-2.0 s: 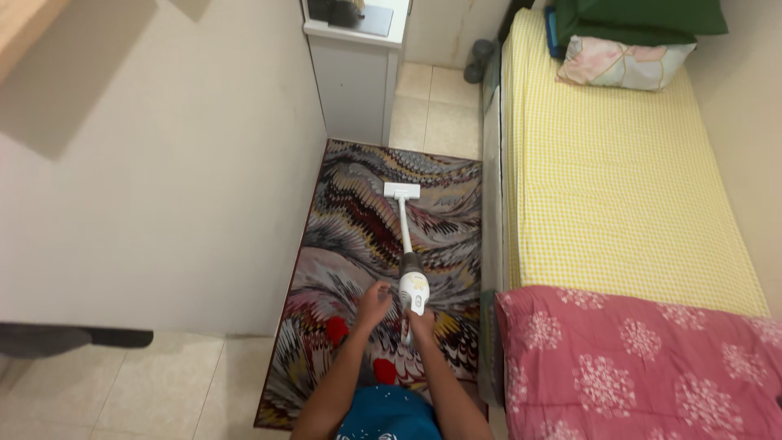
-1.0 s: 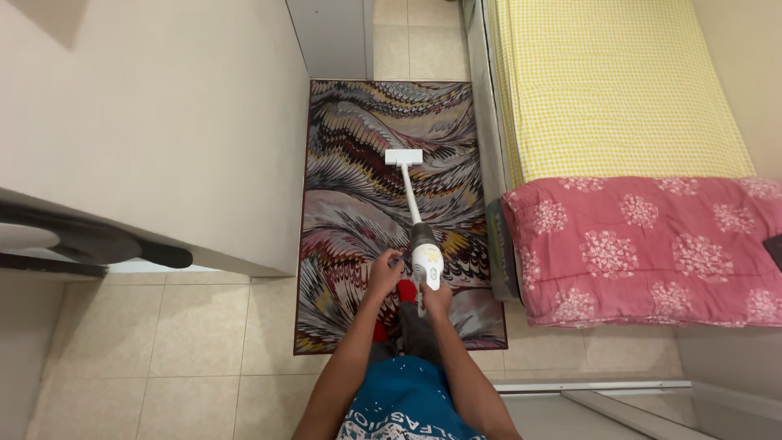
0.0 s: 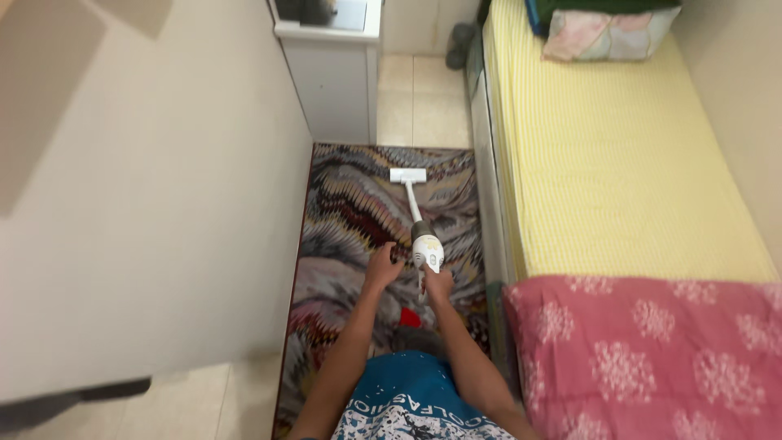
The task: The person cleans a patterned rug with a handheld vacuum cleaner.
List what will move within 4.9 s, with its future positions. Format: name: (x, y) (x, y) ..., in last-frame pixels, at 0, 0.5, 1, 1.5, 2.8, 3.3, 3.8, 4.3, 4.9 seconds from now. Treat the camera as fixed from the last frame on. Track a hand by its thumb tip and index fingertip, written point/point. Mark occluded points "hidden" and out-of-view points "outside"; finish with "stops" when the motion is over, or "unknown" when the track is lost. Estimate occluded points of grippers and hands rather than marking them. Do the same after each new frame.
white stick vacuum cleaner: (422, 229) (431, 197) (438, 219) (438, 276) (454, 191) (445, 212) (430, 269) (434, 280) (435, 260)
left hand: (402, 263)/(394, 246) (420, 224)/(414, 213) (421, 240)/(414, 230) (419, 282)/(412, 270) (441, 220)/(433, 212) (431, 240)/(425, 235) (406, 299)/(404, 295) (412, 299)/(410, 296) (422, 282)/(421, 278)
right hand: (422, 265)/(422, 276) (437, 223)/(436, 237) (448, 252)/(447, 265) (444, 322)/(443, 334) (457, 221)/(460, 239) (446, 242)/(448, 256) (424, 306)/(429, 325) (434, 321)/(437, 340) (432, 295)/(436, 314)

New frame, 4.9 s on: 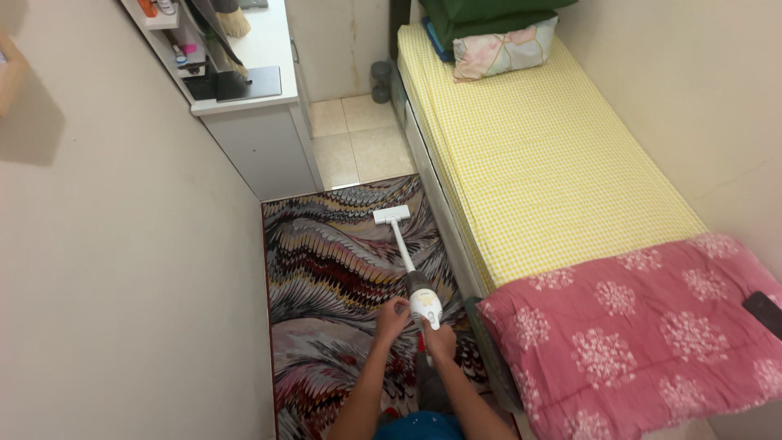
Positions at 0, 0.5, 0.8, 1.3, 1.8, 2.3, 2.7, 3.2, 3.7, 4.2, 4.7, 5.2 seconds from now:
white stick vacuum cleaner: (417, 281) (420, 217) (420, 210) (428, 237) (430, 291) (426, 285) (431, 234) (435, 201) (438, 222) (426, 286) (433, 332) (423, 319)
left hand: (409, 306)/(407, 303) (405, 239)/(397, 230) (414, 233)/(406, 224) (412, 269)/(404, 261) (422, 322)/(418, 310) (421, 309)/(418, 301) (418, 261)/(416, 256) (428, 227)/(423, 221) (424, 251)/(421, 249) (410, 313)/(408, 308) (422, 356)/(421, 351) (408, 347)/(405, 338)
right hand: (422, 317)/(430, 334) (424, 243)/(429, 252) (427, 234)/(429, 242) (436, 269)/(437, 279) (441, 340)/(443, 352) (433, 335)/(437, 342) (435, 276)/(443, 281) (441, 238)/(447, 245) (444, 264)/(448, 272) (429, 341)/(431, 347) (434, 397)/(438, 407) (423, 382)/(430, 387)

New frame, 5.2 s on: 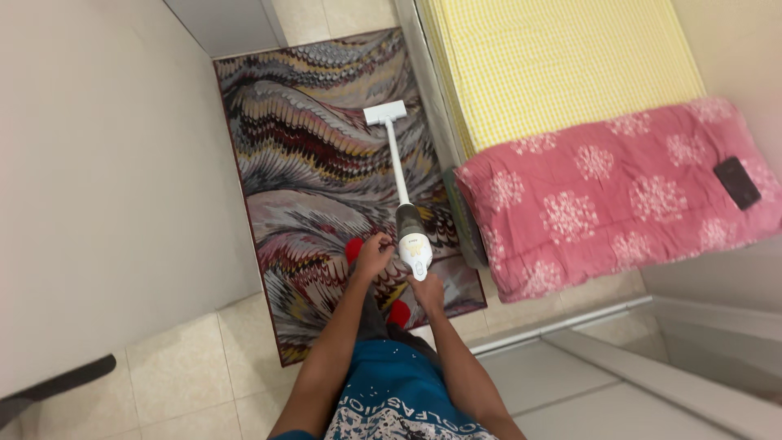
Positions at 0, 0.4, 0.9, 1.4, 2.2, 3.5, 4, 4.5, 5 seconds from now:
white stick vacuum cleaner: (408, 219) (395, 165) (389, 105) (386, 114) (363, 226) (354, 109) (340, 186) (329, 240) (328, 211)
left hand: (393, 246)/(390, 238) (378, 187)/(374, 182) (371, 135)/(367, 132) (361, 148)/(357, 142) (352, 246)/(348, 238) (340, 163)/(335, 161) (320, 233)/(316, 228) (313, 277)/(310, 268) (313, 251)/(310, 245)
right hand: (408, 276)/(415, 280) (398, 221)/(405, 226) (393, 154)/(401, 154) (388, 162)/(393, 166) (368, 278)/(370, 276) (361, 161)/(366, 161) (345, 238)/(348, 240) (335, 299)/(339, 298) (336, 265)/(339, 267)

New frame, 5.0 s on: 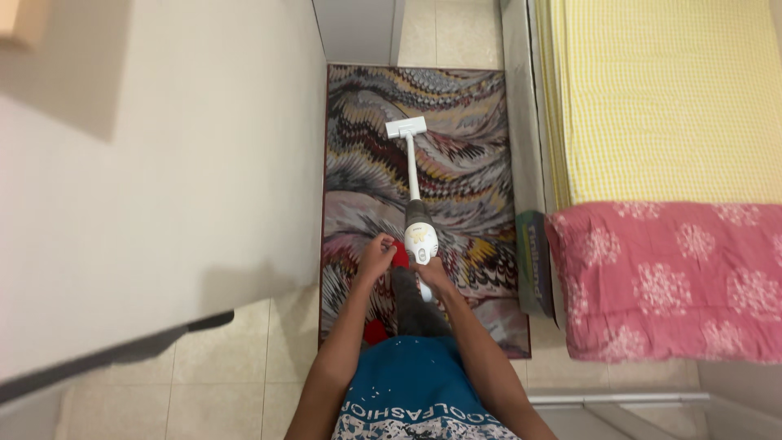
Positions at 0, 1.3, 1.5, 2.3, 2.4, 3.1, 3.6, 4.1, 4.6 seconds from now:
white stick vacuum cleaner: (417, 213) (405, 208) (397, 242) (398, 188) (395, 170) (399, 152) (386, 212) (378, 233) (369, 161)
left hand: (395, 247)/(392, 240) (375, 244)/(372, 238) (364, 269)/(361, 263) (376, 237)/(373, 231) (379, 225)/(376, 221) (377, 204)/(374, 201) (364, 253)/(361, 248) (359, 262)/(357, 256) (365, 215)/(362, 210)
right hand: (411, 266)/(412, 268) (402, 262)/(403, 262) (394, 296)/(395, 298) (399, 240)/(400, 240) (398, 224)/(398, 225) (402, 204)/(404, 203) (391, 267)/(392, 267) (381, 286)/(383, 287) (368, 211)/(370, 211)

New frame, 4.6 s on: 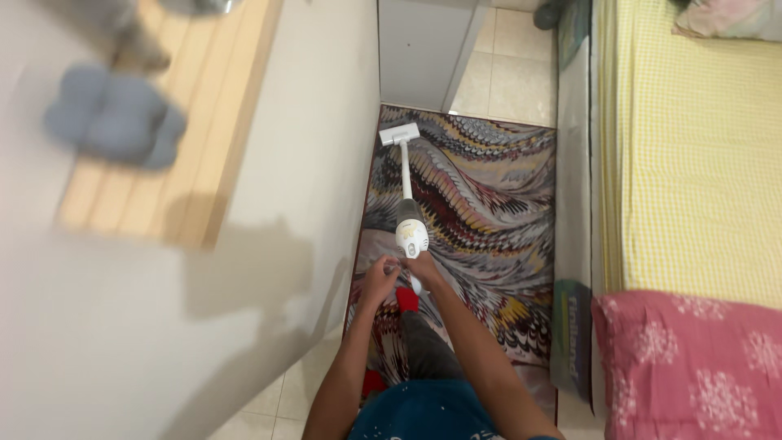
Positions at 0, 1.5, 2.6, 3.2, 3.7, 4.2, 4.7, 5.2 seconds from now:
white stick vacuum cleaner: (409, 210) (369, 353) (395, 222) (372, 310) (368, 366) (391, 309) (423, 225) (424, 278)
left hand: (398, 268)/(395, 261) (353, 395)/(353, 385) (375, 281)/(374, 276) (346, 347)/(344, 341) (339, 399)/(339, 392) (354, 352)/(353, 346) (388, 296)/(386, 291) (376, 325)/(374, 320)
right hand: (401, 262)/(403, 262) (359, 426)/(361, 422) (389, 278)/(389, 280) (364, 379)/(366, 380) (359, 436)/outside (381, 369)/(381, 377) (417, 271)/(418, 275) (415, 337)/(420, 338)

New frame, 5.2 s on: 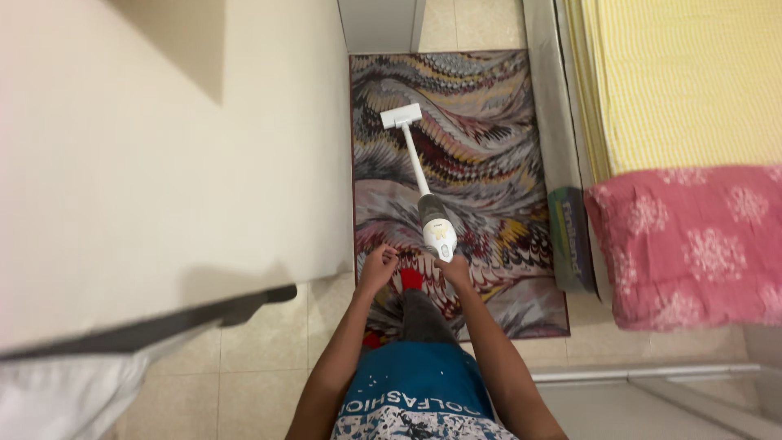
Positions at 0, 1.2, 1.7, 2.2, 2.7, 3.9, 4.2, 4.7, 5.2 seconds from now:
white stick vacuum cleaner: (431, 208) (444, 230) (456, 165) (457, 207) (434, 282) (481, 197) (490, 178) (496, 227) (471, 288)
left hand: (396, 256)/(394, 253) (418, 262)/(414, 257) (432, 226)/(428, 224) (425, 249)/(422, 245) (399, 292)/(398, 286) (450, 230)/(447, 228) (464, 226)/(461, 225) (466, 246)/(462, 242) (438, 293)/(435, 289)
right hand: (434, 261)/(438, 262) (442, 280)/(449, 287) (456, 213)/(461, 215) (459, 259)/(460, 266) (427, 338)/(428, 347) (480, 248)/(482, 257) (491, 227)/(493, 239) (497, 280)/(500, 285) (464, 345)/(465, 358)

